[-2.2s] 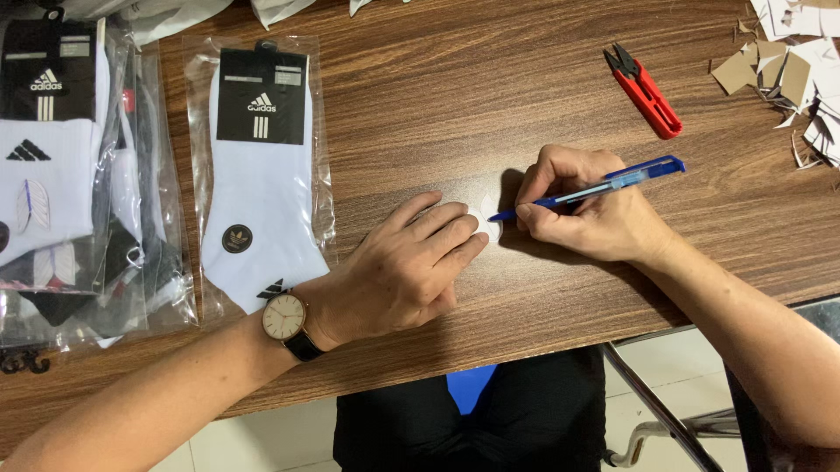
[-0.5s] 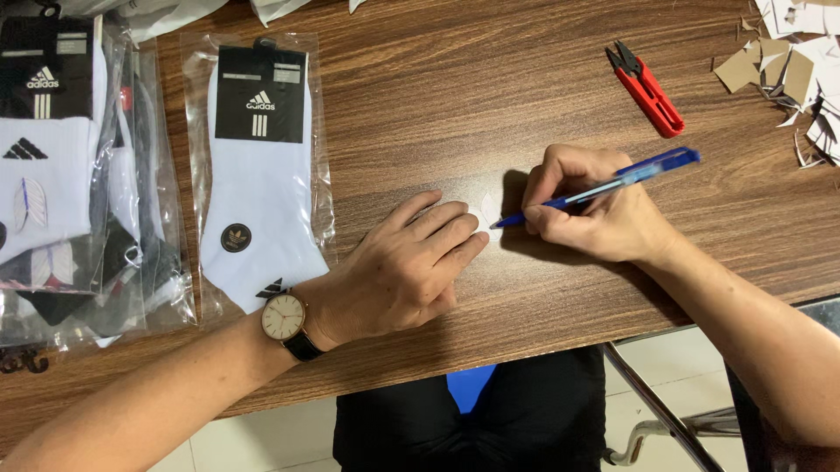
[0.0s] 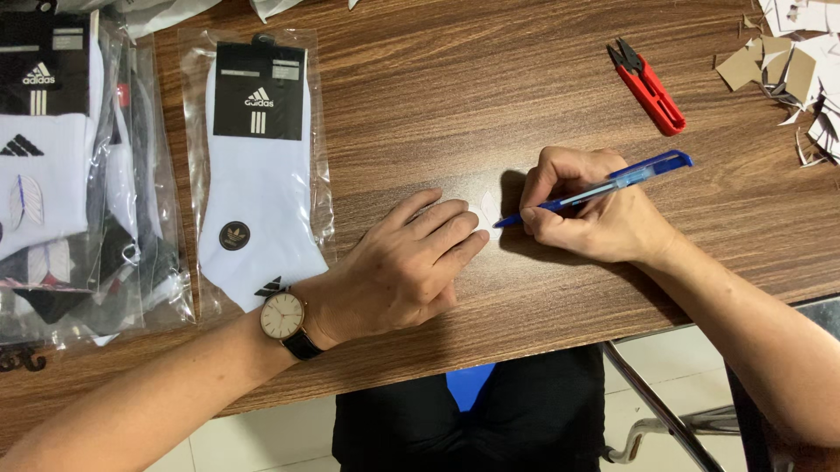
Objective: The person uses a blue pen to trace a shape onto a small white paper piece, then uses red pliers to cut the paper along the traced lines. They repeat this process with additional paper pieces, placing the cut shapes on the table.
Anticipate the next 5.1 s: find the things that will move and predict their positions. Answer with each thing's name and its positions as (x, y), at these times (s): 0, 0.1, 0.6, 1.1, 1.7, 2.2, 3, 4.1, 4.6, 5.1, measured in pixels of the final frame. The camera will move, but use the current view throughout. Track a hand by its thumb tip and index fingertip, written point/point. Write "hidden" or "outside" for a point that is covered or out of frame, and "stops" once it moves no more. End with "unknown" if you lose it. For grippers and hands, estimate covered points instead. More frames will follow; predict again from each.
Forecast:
right hand: (527, 218)/(542, 213) (528, 218)/(542, 214) (528, 205)/(540, 201) (528, 196)/(540, 192) (529, 218)/(544, 214) (528, 214)/(542, 211) (530, 201)/(543, 198) (530, 215)/(543, 212) (528, 215)/(542, 212) (531, 198)/(545, 196)

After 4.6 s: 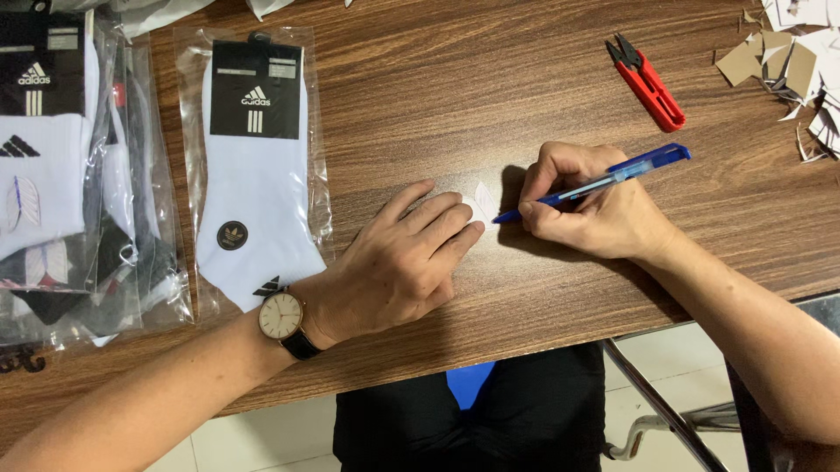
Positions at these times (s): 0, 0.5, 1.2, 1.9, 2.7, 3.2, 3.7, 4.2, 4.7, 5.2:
small white paper piece: (482, 206) (484, 205) (485, 206) (493, 224) stops
left hand: (448, 266)/(476, 227) (447, 264)/(477, 225) (447, 264)/(477, 226) (455, 282)/(483, 241) (467, 297)/(482, 245) (461, 287)/(482, 244) (461, 290)/(482, 244) (457, 278)/(481, 242) (468, 291)/(481, 243) (455, 278)/(479, 245)
right hand: (526, 211)/(541, 208) (530, 194)/(543, 192) (533, 217)/(547, 213) (533, 206)/(549, 203) (525, 214)/(539, 211) (528, 199)/(541, 195) (528, 202)/(541, 199) (533, 220)/(549, 217) (525, 215)/(540, 213) (526, 210)/(538, 208)

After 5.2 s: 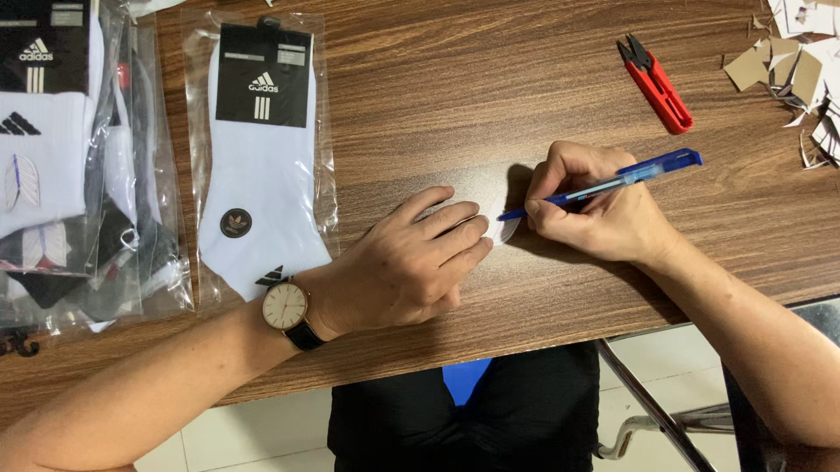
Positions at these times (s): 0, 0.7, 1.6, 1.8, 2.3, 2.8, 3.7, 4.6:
left hand: (462, 273)/(488, 240) (462, 275)/(485, 240) (475, 292)/(489, 235) (471, 292)/(488, 235) (472, 287)/(487, 235) (462, 276)/(486, 234) (455, 267)/(486, 233) (452, 266)/(481, 237)

